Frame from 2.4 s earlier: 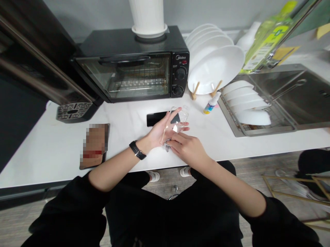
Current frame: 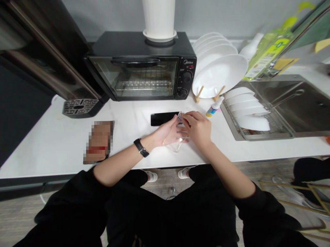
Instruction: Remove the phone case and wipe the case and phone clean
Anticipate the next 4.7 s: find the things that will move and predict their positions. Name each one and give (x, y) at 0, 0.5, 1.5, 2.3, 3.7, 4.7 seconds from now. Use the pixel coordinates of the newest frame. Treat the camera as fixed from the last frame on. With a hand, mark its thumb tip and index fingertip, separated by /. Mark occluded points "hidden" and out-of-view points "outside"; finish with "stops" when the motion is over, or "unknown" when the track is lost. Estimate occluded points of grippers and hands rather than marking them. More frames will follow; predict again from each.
clear phone case: (178, 133) (174, 134) (177, 130) (178, 128) (173, 126) (175, 128)
crumpled grey-white cleaning wipe: (180, 120) (175, 124) (186, 122) (170, 142) (195, 121) (176, 130)
left hand: (176, 115)/(187, 121) (174, 115)/(186, 114) (177, 113)/(187, 114) (176, 112)/(186, 112) (179, 112)/(188, 113) (182, 120)/(190, 120)
right hand: (184, 117)/(180, 116) (176, 125)/(173, 124) (190, 120)/(187, 120) (172, 146)/(168, 145) (198, 119)/(195, 116) (180, 132)/(174, 128)

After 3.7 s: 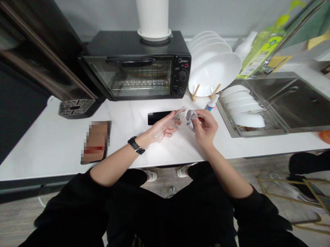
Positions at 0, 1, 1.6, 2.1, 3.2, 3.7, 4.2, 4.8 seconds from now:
crumpled grey-white cleaning wipe: (191, 119) (173, 128) (172, 128) (186, 117) (185, 117) (181, 117) (161, 136) (176, 113)
left hand: (175, 110)/(184, 112) (179, 118)/(186, 118) (179, 121)/(186, 117) (179, 118)/(184, 117) (179, 118)/(184, 118) (178, 117)/(181, 120) unknown
right hand: (194, 117)/(191, 114) (176, 130)/(170, 126) (177, 129)/(170, 125) (190, 119)/(185, 114) (189, 119)/(183, 113) (185, 118)/(180, 115) (166, 135)/(161, 133) (179, 114)/(174, 110)

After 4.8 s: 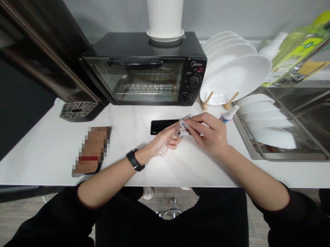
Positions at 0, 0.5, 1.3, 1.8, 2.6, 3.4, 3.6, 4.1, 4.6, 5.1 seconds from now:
crumpled grey-white cleaning wipe: (184, 127) (166, 151) (174, 139) (174, 137) (167, 149) (186, 122) (186, 122) (168, 149) (185, 123) (178, 135)
left hand: (183, 125)/(185, 127) (183, 128)/(192, 119) (183, 129)/(189, 120) (183, 130)/(189, 122) (184, 131)/(190, 120) (181, 123)/(185, 120) (182, 122)/(186, 121) (184, 130)/(191, 119) (182, 123)/(186, 122) (183, 127)/(189, 121)
right hand: (187, 127)/(182, 123) (171, 151)/(166, 149) (178, 140)/(173, 136) (179, 138)/(173, 134) (172, 150)/(167, 148) (190, 121)/(184, 116) (190, 122)/(184, 116) (171, 147)/(167, 148) (190, 123)/(183, 117) (182, 135)/(175, 130)

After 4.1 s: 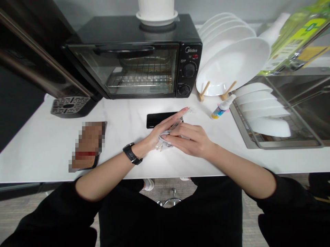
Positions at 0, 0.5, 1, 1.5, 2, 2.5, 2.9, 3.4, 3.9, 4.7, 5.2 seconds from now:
clear phone case: (173, 126) (168, 129) (169, 130) (171, 129) (169, 130) (175, 127) (170, 129) (173, 126) (166, 132) (175, 122) (177, 129)
crumpled grey-white cleaning wipe: (164, 141) (180, 114) (173, 127) (172, 130) (180, 116) (163, 144) (182, 113) (160, 145) (185, 115) (191, 114) (173, 143)
left hand: (180, 122)/(187, 111) (178, 114)/(182, 114) (179, 118)/(185, 113) (180, 122)/(185, 114) (178, 116)/(183, 112) (180, 115)/(188, 111) (177, 112)/(183, 114) (179, 119)/(186, 111) (172, 110)/(186, 117) (184, 131)/(182, 115) (177, 139)/(191, 115)
right hand: (167, 139)/(162, 140) (185, 114)/(178, 108) (178, 127)/(170, 122) (176, 128)/(170, 125) (183, 117)/(177, 112) (167, 141)/(164, 141) (187, 111)/(181, 106) (162, 144)/(158, 144) (189, 112)/(185, 105) (193, 114)/(189, 105) (180, 145)/(172, 142)

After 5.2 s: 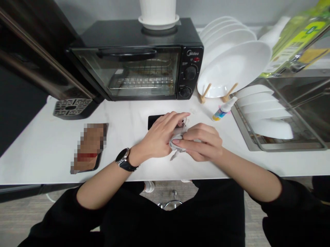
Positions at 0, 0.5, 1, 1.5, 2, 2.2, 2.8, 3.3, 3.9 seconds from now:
crumpled grey-white cleaning wipe: (175, 145) (185, 127) (178, 141) (178, 140) (183, 127) (178, 141) (183, 123) (177, 136) (181, 123)
left hand: (178, 141)/(193, 118) (181, 138)/(190, 124) (181, 138)/(191, 120) (182, 141)/(193, 122) (182, 137)/(189, 123) (183, 139)/(191, 122) (181, 137)/(182, 127) (178, 131)/(184, 119) (176, 130)/(184, 119)
right hand: (182, 148)/(174, 144) (189, 131)/(185, 122) (185, 142)/(178, 134) (187, 142)/(177, 137) (188, 131)/(182, 123) (182, 145)/(175, 140) (188, 126)/(184, 118) (181, 137)/(174, 130) (183, 124)/(180, 118)

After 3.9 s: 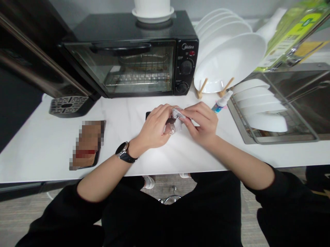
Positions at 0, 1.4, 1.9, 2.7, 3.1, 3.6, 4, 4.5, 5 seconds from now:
crumpled grey-white cleaning wipe: (177, 117) (176, 125) (172, 134) (172, 133) (172, 132) (179, 116) (172, 133) (178, 117) (173, 134)
left hand: (173, 125)/(180, 114) (178, 128)/(183, 116) (182, 132)/(183, 117) (179, 128)/(182, 116) (180, 129)/(182, 116) (171, 124)/(175, 121) (181, 130)/(183, 117) (173, 125)/(178, 118) (180, 131)/(183, 118)
right hand: (180, 118)/(176, 112) (180, 129)/(174, 123) (177, 139)/(169, 133) (177, 135)/(170, 129) (177, 135)/(170, 128) (181, 118)/(177, 113) (175, 138)/(169, 131) (180, 118)/(177, 113) (176, 139)/(169, 132)

